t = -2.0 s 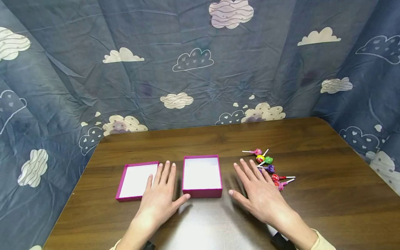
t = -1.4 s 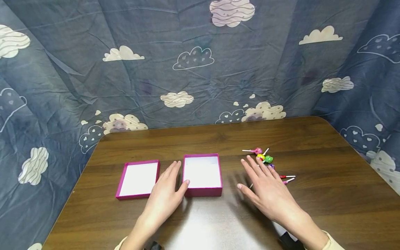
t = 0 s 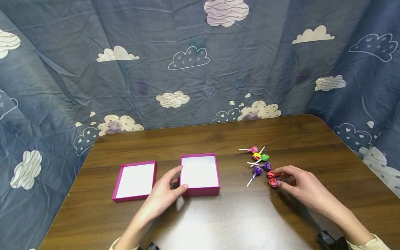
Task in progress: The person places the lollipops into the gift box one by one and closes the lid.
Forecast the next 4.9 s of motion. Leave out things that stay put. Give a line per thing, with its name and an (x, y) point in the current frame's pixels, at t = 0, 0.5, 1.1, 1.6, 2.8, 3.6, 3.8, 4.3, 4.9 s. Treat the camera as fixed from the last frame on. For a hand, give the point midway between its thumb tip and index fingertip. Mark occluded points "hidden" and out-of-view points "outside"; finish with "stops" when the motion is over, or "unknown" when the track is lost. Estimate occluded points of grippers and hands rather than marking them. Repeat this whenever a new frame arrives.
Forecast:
pink lollipop: (274, 183) (274, 182) (272, 182) (264, 179) (238, 168) (223, 161) (219, 159) (208, 158) (197, 157)
right hand: (279, 178) (277, 181) (274, 182) (266, 180) (244, 169) (229, 162) (225, 160) (214, 159) (202, 159)

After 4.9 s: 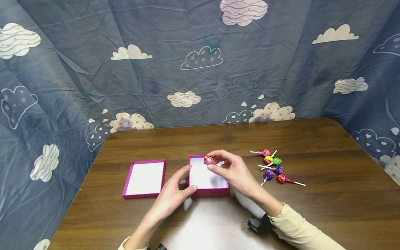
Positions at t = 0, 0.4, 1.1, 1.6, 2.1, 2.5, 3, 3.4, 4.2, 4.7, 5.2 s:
pink lollipop: (209, 160) (202, 165) (196, 167) stops
right hand: (213, 162) (206, 166) (202, 168) (199, 167) (203, 166) (206, 163) (211, 166) (227, 169) (258, 171) (276, 170) (289, 172)

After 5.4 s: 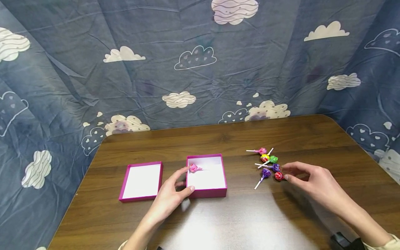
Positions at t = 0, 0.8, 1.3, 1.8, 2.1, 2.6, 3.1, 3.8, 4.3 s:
red lollipop: (279, 176) (278, 177) (277, 180) (274, 178) (271, 176) (263, 171) (256, 169) (240, 168) (229, 167)
right hand: (286, 172) (284, 176) (278, 179) (276, 179) (273, 176) (265, 171) (258, 170) (243, 169) (232, 168)

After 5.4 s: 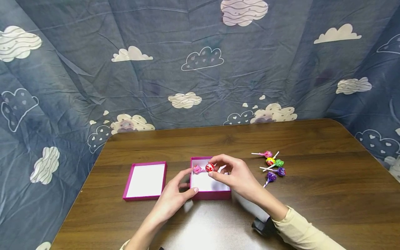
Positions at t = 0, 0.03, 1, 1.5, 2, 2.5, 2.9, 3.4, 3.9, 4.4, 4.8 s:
red lollipop: (211, 168) (210, 168) (199, 171) (196, 173) stops
right hand: (214, 168) (214, 169) (206, 172) (202, 174) (204, 174) (205, 172) (206, 164) (212, 165) (229, 167) (250, 166) (265, 166)

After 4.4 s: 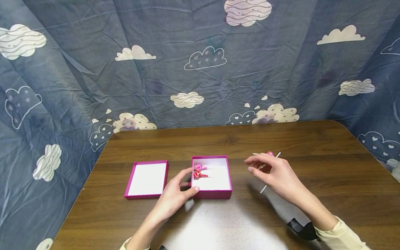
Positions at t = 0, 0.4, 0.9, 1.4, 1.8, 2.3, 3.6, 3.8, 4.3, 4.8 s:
purple lollipop: (272, 178) (272, 178) (272, 178) (272, 177) (271, 176) (272, 176) (256, 170) (251, 168) (238, 167) (224, 164)
right hand: (252, 166) (266, 166) (277, 171) (277, 175) (273, 176) (273, 175) (257, 170) (253, 168) (242, 167) (229, 164)

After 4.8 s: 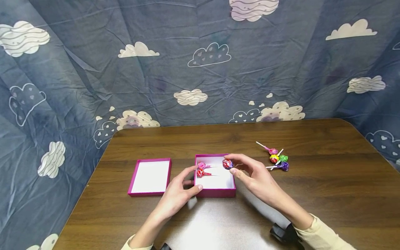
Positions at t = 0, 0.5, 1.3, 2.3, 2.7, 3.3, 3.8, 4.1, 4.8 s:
purple lollipop: (228, 164) (211, 164) (202, 174) (201, 180) stops
right hand: (233, 164) (216, 164) (207, 175) (207, 180) (208, 178) (218, 173) (240, 173) (252, 176) (279, 173)

